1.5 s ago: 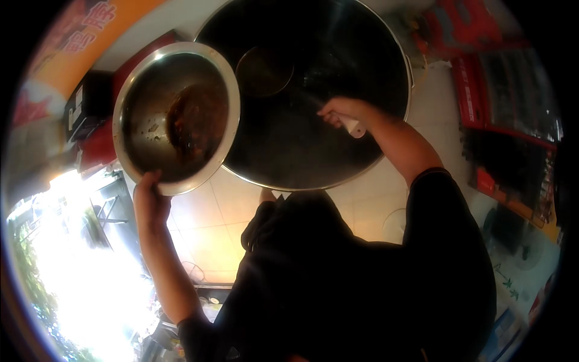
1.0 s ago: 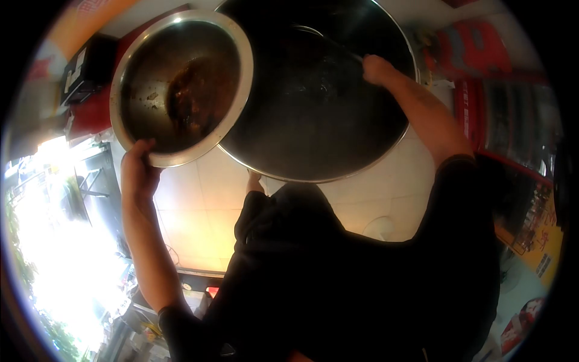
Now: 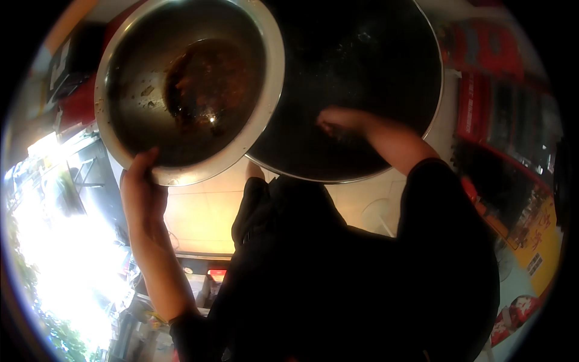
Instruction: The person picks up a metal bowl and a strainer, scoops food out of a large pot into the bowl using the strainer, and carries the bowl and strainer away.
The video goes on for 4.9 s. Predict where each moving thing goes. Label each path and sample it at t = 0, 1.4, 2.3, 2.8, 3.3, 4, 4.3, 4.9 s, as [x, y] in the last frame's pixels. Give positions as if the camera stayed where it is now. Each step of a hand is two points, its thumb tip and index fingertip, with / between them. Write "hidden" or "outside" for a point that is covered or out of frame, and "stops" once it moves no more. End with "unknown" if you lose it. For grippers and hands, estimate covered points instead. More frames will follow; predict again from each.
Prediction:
metal bowl: [190, 89] [204, 40] [285, 55] [294, 48] [300, 50] [306, 51] [311, 51] [313, 41]
long-handled mesh strainer: hidden [466, 79] [306, 41] [302, 49] [314, 51] [321, 57] [331, 51] [427, 74]
left hand: [150, 150]/[154, 141] [160, 85]/[165, 76] [259, 82]/[267, 71] [265, 74]/[275, 64] [272, 71]/[281, 62] [279, 69]/[285, 62] [283, 70]/[289, 62] [282, 65]/[287, 61]
right hand: [316, 121]/[325, 127] [397, 251]/[405, 242] [347, 252]/[371, 240] [343, 248]/[367, 234] [342, 240]/[365, 227] [342, 242]/[362, 228] [347, 240]/[367, 225] [364, 264]/[366, 239]

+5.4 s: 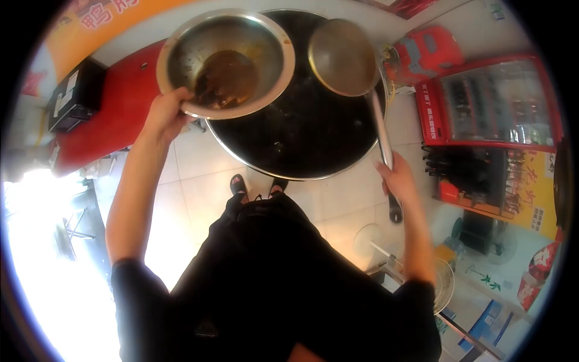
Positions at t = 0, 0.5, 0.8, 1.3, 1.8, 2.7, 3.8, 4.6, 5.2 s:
metal bowl: [226, 64] [205, 95] [203, 96] [202, 96] [200, 97] [202, 91] [203, 97] [201, 94] [205, 90]
long-handled mesh strainer: [345, 60] [271, 80] [280, 82] [293, 123] [260, 99] [276, 76] hidden [272, 84] [292, 73]
left hand: [190, 92]/[193, 92] [175, 134]/[176, 132] [174, 135]/[175, 133] [172, 137]/[172, 135] [172, 139]/[170, 135] [176, 134]/[178, 131] [170, 136]/[172, 136] [174, 137]/[173, 133] [174, 131]/[177, 128]
right hand: [377, 167]/[382, 162] [304, 81]/[303, 78] [313, 91]/[312, 86] [330, 134]/[338, 133] [277, 127]/[284, 127] [320, 108]/[326, 110] [344, 128]/[351, 123] [274, 116]/[281, 120] [301, 122]/[310, 128]

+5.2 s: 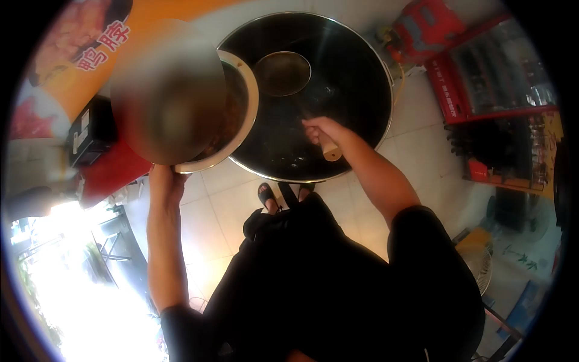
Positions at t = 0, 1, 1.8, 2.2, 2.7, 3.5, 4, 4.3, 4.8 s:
metal bowl: [197, 110] [266, 77] [268, 84] [271, 84] [270, 86] [275, 83] [274, 85] [270, 86] [233, 75]
long-handled mesh strainer: [283, 75] [258, 72] [262, 77] [267, 75] [267, 77] [270, 81] [278, 71] [292, 66] [382, 54]
left hand: [175, 154]/[179, 150] [251, 97]/[257, 94] [254, 103]/[259, 98] [257, 104]/[261, 100] [256, 107]/[260, 102] [259, 104]/[263, 99] [259, 105]/[262, 100] [257, 104]/[261, 101] [201, 105]/[204, 103]
right hand: [303, 122]/[313, 127] [349, 190]/[361, 167] [345, 200]/[356, 180] [347, 202]/[357, 183] [345, 205]/[355, 188] [344, 211]/[354, 196] [346, 209]/[357, 195] [340, 212]/[347, 198] [388, 225]/[381, 205]

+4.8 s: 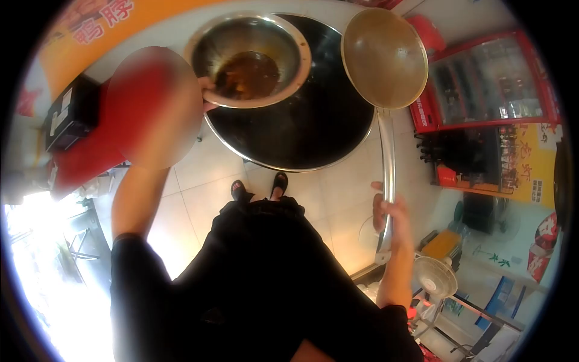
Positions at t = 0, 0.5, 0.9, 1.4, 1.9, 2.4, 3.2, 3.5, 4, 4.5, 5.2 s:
metal bowl: [247, 61] [209, 86] [203, 93] [202, 98] [198, 100] [196, 95] [199, 91] [200, 92] [197, 95] [197, 97] [202, 91]
long-handled mesh strainer: [385, 62] [276, 67] [267, 81] [267, 80] [267, 80] [267, 80] [278, 63] [288, 75] [283, 104] [259, 113] [273, 69]
left hand: [211, 84]/[213, 83] [174, 120]/[176, 119] [174, 129]/[176, 128] [173, 132]/[173, 130] [171, 136]/[170, 134] [174, 133]/[173, 129] [176, 131]/[179, 128] [176, 130]/[178, 129] [174, 133]/[173, 131] [174, 134]/[172, 132] [177, 130]/[180, 129]
right hand: [384, 201]/[375, 186] [330, 96]/[329, 88] [300, 80]/[302, 75] [346, 117]/[347, 117] [278, 147]/[287, 145] [276, 116]/[282, 117] [325, 101]/[328, 99] [329, 91]/[330, 92] [319, 133]/[325, 134] [275, 126]/[281, 126] [318, 108]/[322, 109]

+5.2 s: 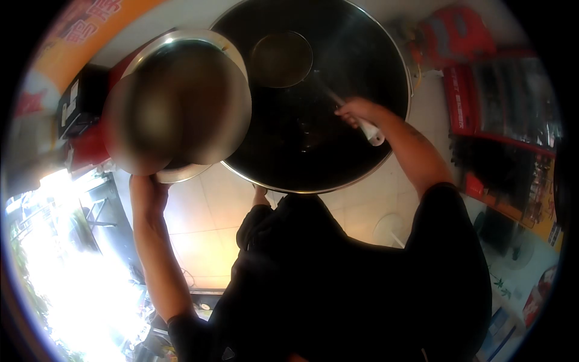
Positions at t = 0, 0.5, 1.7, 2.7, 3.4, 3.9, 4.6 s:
metal bowl: [183, 106] [181, 107] [181, 107] [224, 72] [264, 82] [264, 85] [271, 90]
long-handled mesh strainer: [283, 61] [291, 64] [279, 113] [387, 47] [270, 70] [265, 82] [278, 79]
left hand: [155, 159]/[161, 153] [155, 158]/[159, 152] [155, 159]/[158, 153] [195, 105]/[198, 100] [243, 103]/[252, 97] [246, 109]/[253, 102] [252, 114]/[258, 108]
right hand: [337, 113]/[342, 114] [345, 74]/[343, 71] [308, 127]/[314, 126] [377, 227]/[385, 219] [340, 230]/[357, 212] [337, 236]/[350, 221] [338, 242]/[351, 231]

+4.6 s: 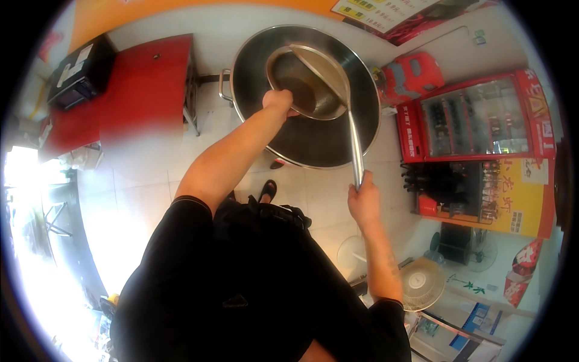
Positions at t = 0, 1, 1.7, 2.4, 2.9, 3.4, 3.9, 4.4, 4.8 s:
metal bowl: [306, 82] [306, 82] [308, 84] [276, 57] [248, 75] [240, 78] [243, 77] [240, 78] [234, 80]
long-handled mesh strainer: [325, 71] [325, 74] [338, 75] [376, 82] [285, 75] [286, 77] [287, 79] [288, 81] [278, 86]
left hand: [289, 95]/[290, 95] [288, 94]/[290, 94] [293, 96]/[294, 96] [241, 70]/[242, 72] [223, 102]/[220, 103] [214, 106]/[213, 107] [218, 103]/[215, 102] [216, 105]/[213, 105] [211, 108]/[206, 105]
right hand: [354, 187]/[363, 175] [354, 187]/[363, 177] [349, 189]/[355, 181] [383, 176]/[381, 170] [318, 95]/[314, 90] [323, 115]/[325, 111] [306, 148]/[313, 150] [319, 95]/[317, 94] [308, 97]/[305, 87]

